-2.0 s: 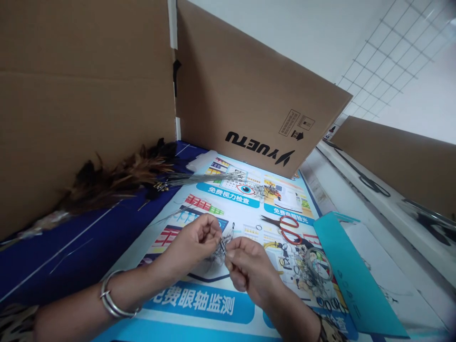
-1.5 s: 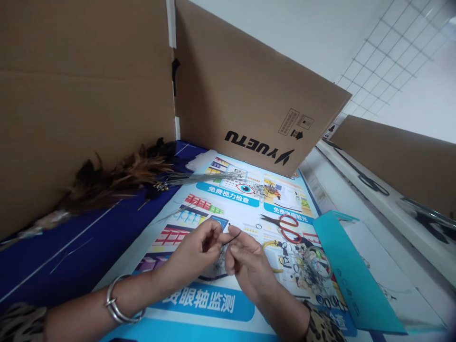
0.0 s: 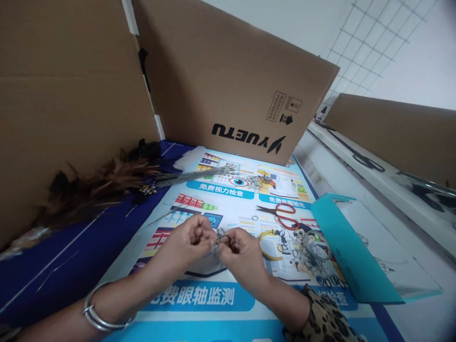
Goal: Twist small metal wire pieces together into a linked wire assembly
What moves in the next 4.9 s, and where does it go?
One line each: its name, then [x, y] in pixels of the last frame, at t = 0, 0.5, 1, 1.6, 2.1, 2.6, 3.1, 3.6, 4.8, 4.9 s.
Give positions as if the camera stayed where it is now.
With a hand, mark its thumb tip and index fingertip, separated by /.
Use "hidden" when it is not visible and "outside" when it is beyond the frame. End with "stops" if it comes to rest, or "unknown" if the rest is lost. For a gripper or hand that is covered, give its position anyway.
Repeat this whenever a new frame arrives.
left hand: [216, 238]/[211, 233] [217, 241]/[213, 236] [211, 249]/[214, 245] [217, 238]/[209, 234] [218, 234]/[210, 233] [216, 235]/[209, 233] [213, 244]/[213, 242] [213, 241]/[211, 239] [207, 245]/[210, 243] [207, 245]/[211, 243]
right hand: [222, 246]/[220, 246] [219, 249]/[221, 248] [227, 248]/[224, 245] [225, 245]/[220, 242] [225, 243]/[223, 239] [225, 243]/[225, 232] [220, 246]/[223, 239] [228, 246]/[218, 243] [222, 247]/[216, 251] [221, 247]/[218, 256]

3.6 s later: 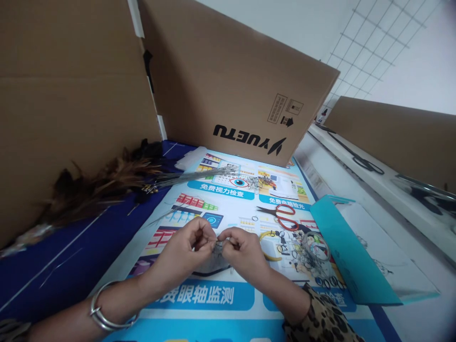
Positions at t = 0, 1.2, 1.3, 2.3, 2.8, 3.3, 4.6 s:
bundle of small silver wire pieces: [217, 252] [216, 247] [216, 245] [224, 227] [230, 223] [232, 222] [220, 259]
left hand: [213, 240]/[212, 238] [208, 244]/[211, 242] [208, 244]/[211, 242] [216, 245]/[220, 244] [220, 240]/[221, 242] [222, 234]/[224, 238] [220, 237]/[217, 248]
right hand: [228, 245]/[219, 243] [223, 246]/[216, 250] [222, 246]/[218, 255] [226, 235]/[228, 239] [229, 232]/[231, 236] [231, 230]/[233, 234] [229, 242]/[220, 244]

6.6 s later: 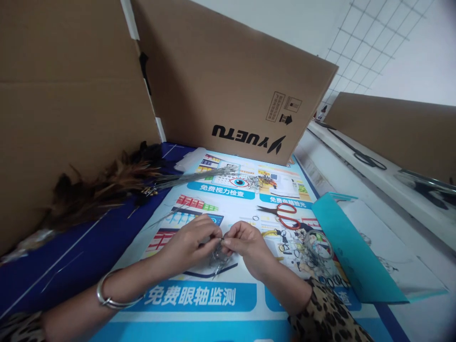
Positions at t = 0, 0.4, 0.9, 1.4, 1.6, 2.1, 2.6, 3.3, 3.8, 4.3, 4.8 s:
bundle of small silver wire pieces: [219, 255] [219, 254] [218, 257] [218, 259] [219, 256] [218, 252] [219, 254] [220, 255] [221, 245] [219, 251] [219, 248]
left hand: [217, 237]/[220, 241] [218, 236]/[219, 242] [219, 236]/[219, 243] [220, 236]/[219, 244] [219, 236]/[220, 241] [220, 236]/[224, 236] [221, 236]/[222, 237] [216, 242]/[220, 243] [211, 220]/[212, 225] [219, 229]/[220, 239] [216, 229]/[216, 238]
right hand: [225, 241]/[231, 238] [223, 245]/[225, 236] [222, 247]/[223, 246] [225, 242]/[227, 239] [226, 240]/[224, 237] [227, 243]/[225, 245] [227, 243]/[224, 244] [228, 245]/[221, 248] [232, 237]/[228, 240] [227, 243]/[226, 250] [231, 238]/[228, 241]

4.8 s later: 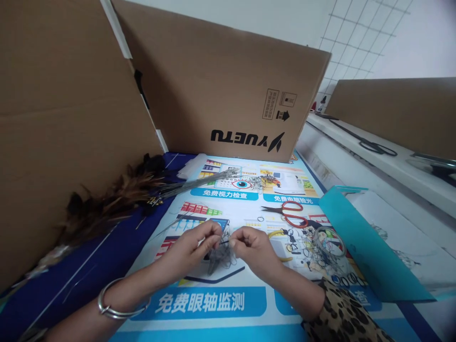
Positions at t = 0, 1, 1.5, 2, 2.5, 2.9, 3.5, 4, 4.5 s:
left hand: [218, 233]/[218, 243] [220, 241]/[219, 250] [222, 242]/[222, 250] [223, 241]/[226, 244] [221, 244]/[222, 252] [220, 249]/[221, 256] [222, 246]/[222, 252] stops
right hand: [233, 242]/[231, 245] [231, 242]/[226, 242] [233, 243]/[228, 244] [228, 246]/[223, 249] [232, 244]/[226, 245] [234, 250]/[231, 251] stops

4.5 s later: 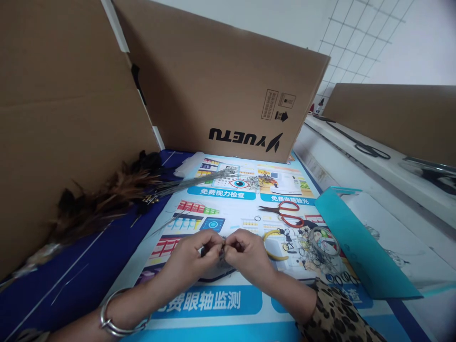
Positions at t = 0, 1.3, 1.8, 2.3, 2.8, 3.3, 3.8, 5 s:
left hand: [218, 246]/[220, 251] [219, 233]/[219, 228] [216, 240]/[219, 238] [218, 244]/[219, 244] [221, 241]/[220, 238] [219, 237]/[220, 232] [223, 253]/[231, 244] [217, 252]/[227, 245]
right hand: [230, 249]/[226, 252] [230, 240]/[224, 240] [230, 243]/[220, 236] [228, 253]/[220, 248] [225, 253]/[220, 251] [227, 250]/[225, 246] [232, 248]/[230, 246] [238, 241]/[235, 238]

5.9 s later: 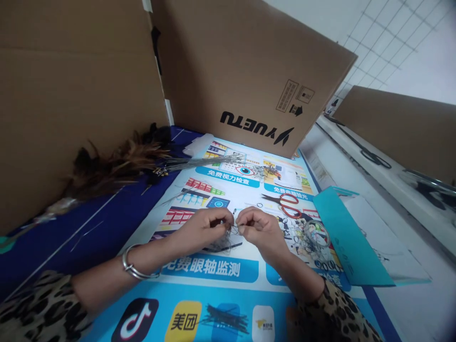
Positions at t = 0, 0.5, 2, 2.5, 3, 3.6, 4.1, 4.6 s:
bundle of small silver wire pieces: [231, 236] [232, 236] [237, 221] [234, 217] [231, 218] [233, 218] [233, 214] [237, 215]
left hand: [225, 226]/[233, 230] [231, 225]/[233, 232] [236, 223]/[237, 224] [233, 221]/[230, 239] [232, 225]/[228, 236] [235, 222]/[228, 230] [230, 228]/[228, 231] [224, 228]/[230, 232]
right hand: [242, 229]/[240, 228] [240, 226]/[240, 225] [244, 220]/[243, 223] [238, 231]/[234, 231] [231, 241]/[227, 243] [231, 242]/[225, 243] [234, 236]/[229, 236] [236, 234]/[229, 233]

